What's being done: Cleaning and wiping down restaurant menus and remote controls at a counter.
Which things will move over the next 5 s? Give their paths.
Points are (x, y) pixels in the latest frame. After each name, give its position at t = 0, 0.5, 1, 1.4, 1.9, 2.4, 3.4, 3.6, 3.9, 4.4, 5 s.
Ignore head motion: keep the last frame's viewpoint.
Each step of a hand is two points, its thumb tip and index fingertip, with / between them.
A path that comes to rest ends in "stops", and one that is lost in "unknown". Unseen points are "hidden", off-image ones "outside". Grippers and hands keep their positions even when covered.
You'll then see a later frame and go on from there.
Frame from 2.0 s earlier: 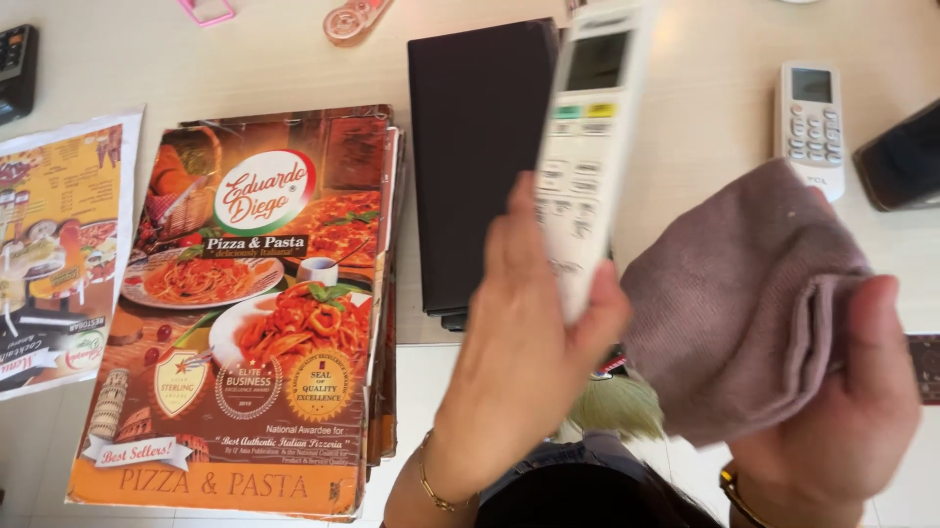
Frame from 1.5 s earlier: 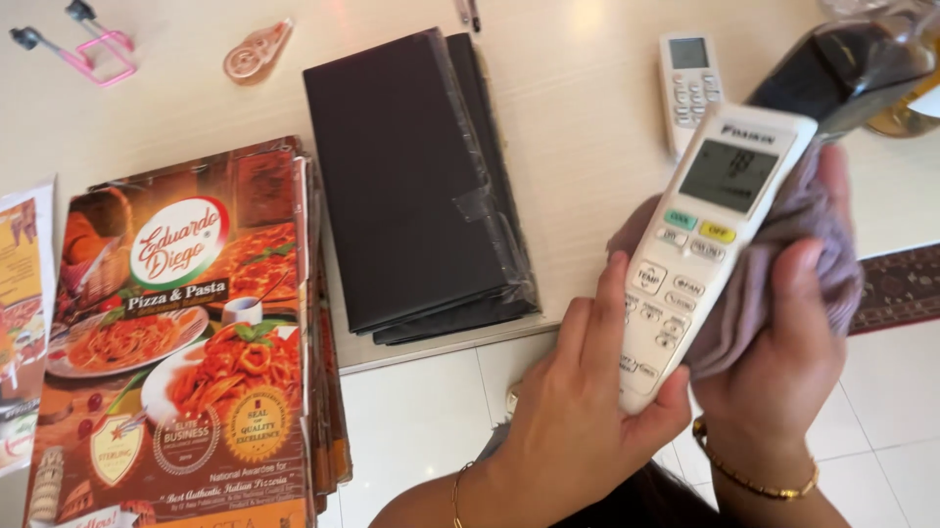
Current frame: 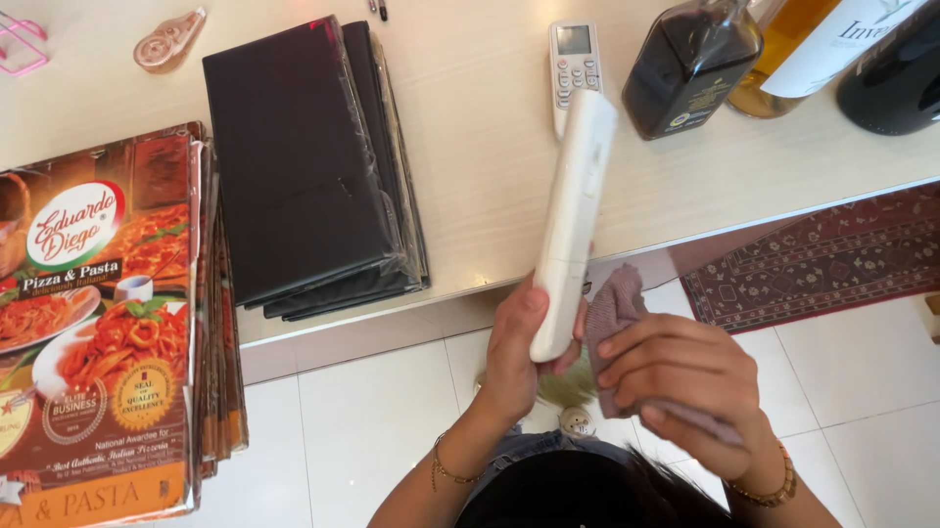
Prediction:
long white Daikin remote control: (573, 227) (520, 128) (557, 107) (592, 120) stops
mauve cleaning cloth: (624, 337) (619, 374) (609, 380) (609, 388) (590, 391) (568, 391) (740, 455) (746, 463) (711, 491) (589, 444) (513, 459)
black bill folder with taped spine: (298, 161) (298, 161) (298, 161) (298, 161) (316, 168) (351, 226) (620, 407) (626, 408) (598, 433) (492, 414) (514, 424)
left hand: (534, 285)/(589, 268) (553, 170)/(479, 144) (595, 138)/(512, 111) (615, 179)/(520, 133) (456, 279)/(372, 220) (414, 338)/(426, 300) outside/(489, 466) outside/(555, 468) outside/(523, 469) (368, 514)/(434, 462) (413, 479)/(454, 437)
right hand: (631, 410)/(619, 391) (630, 402)/(608, 395) (608, 392)/(588, 385) (606, 395)/(586, 391) (575, 361)/(549, 365) (578, 323)/(536, 325) (749, 367)/(713, 348) (751, 377)/(713, 360) (719, 408)/(686, 384) (595, 476)/(584, 429) (511, 473)/(469, 448)

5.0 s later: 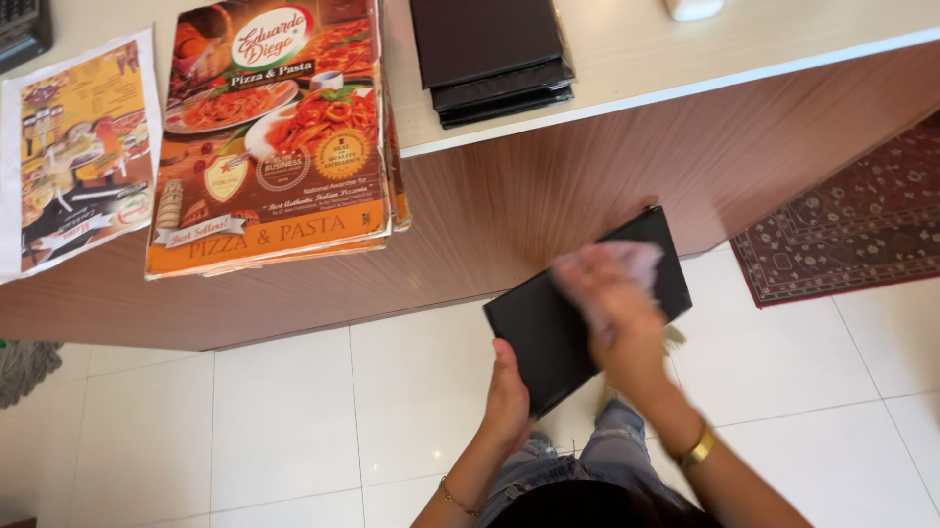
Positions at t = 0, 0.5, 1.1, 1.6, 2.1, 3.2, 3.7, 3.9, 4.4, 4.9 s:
mauve cleaning cloth: (607, 279) (628, 300) (789, 341) (800, 342) (824, 300) (701, 294) (669, 357) (716, 335) (748, 337) (784, 341)
black bill folder with taped spine: (585, 311) (590, 321) (678, 342) (683, 309) (641, 319) (650, 330) (627, 305) (604, 302) (740, 357) (739, 285)
left hand: (497, 344)/(527, 326) (541, 387)/(558, 345) (589, 410)/(658, 404) (555, 362)/(589, 336) (539, 378)/(560, 349) (560, 373)/(585, 364) (540, 361)/(572, 336) (526, 373)/(549, 350) (721, 482)/(742, 431) (656, 386)/(595, 329)
right hand: (601, 301)/(570, 264) (612, 306)/(627, 258) (774, 291)/(743, 262) (802, 291)/(778, 263) (791, 298)/(812, 254) (698, 326)/(674, 290) (666, 405)/(640, 379) (716, 351)/(696, 300) (807, 286)/(744, 278) (797, 289)/(775, 263)

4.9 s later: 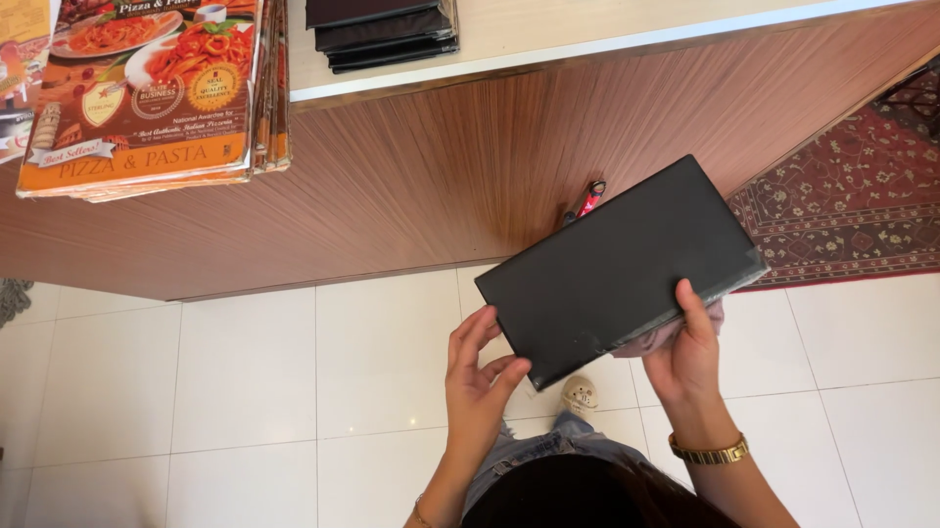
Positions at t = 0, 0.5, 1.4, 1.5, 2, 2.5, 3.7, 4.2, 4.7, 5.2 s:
mauve cleaning cloth: (668, 334) (640, 353) hidden hidden hidden hidden (559, 346) (562, 332) (598, 296) (700, 263)
black bill folder with taped spine: (620, 274) (622, 278) (608, 316) (607, 314) (603, 303) (595, 333) (491, 254) (500, 258) (519, 291) (536, 343)
left hand: (524, 363)/(481, 304) (548, 365)/(494, 305) (521, 380)/(506, 368) (517, 409)/(517, 406) (527, 447)/(520, 412) (452, 343)/(494, 325) (408, 336)/(411, 304) (413, 339)/(420, 308) (437, 353)/(433, 325) (424, 329)/(437, 311)
right hand: (684, 285)/(674, 258) (742, 305)/(672, 259) (721, 302)/(656, 264) (717, 297)/(653, 262) (699, 282)/(649, 260) (705, 262)/(666, 252) (554, 391)/(519, 371) (550, 374)/(524, 354) (566, 338)/(560, 312) (707, 245)/(705, 216)

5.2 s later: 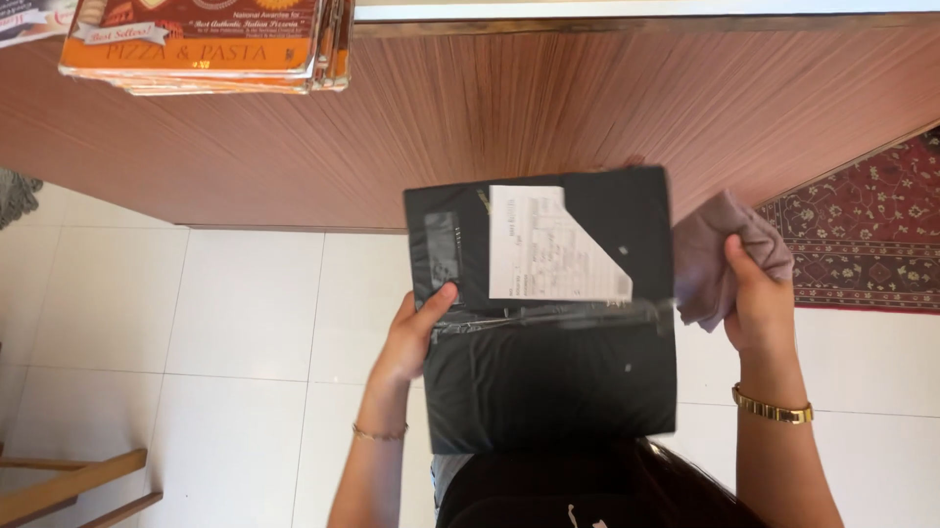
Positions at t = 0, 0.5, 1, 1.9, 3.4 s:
mauve cleaning cloth: (724, 257) (749, 234) (698, 226) (639, 257) (505, 303)
black bill folder with taped spine: (546, 314) (565, 317) (563, 343) (582, 348) outside
left hand: (438, 282)/(452, 269) (476, 268)/(486, 267) (471, 320)/(490, 312) (445, 320)/(493, 308) (267, 66)/outside
right hand: (734, 239)/(737, 210) (686, 233)/(706, 191) (703, 238)/(692, 200) (706, 259)/(636, 261) (531, 279)/(524, 267)

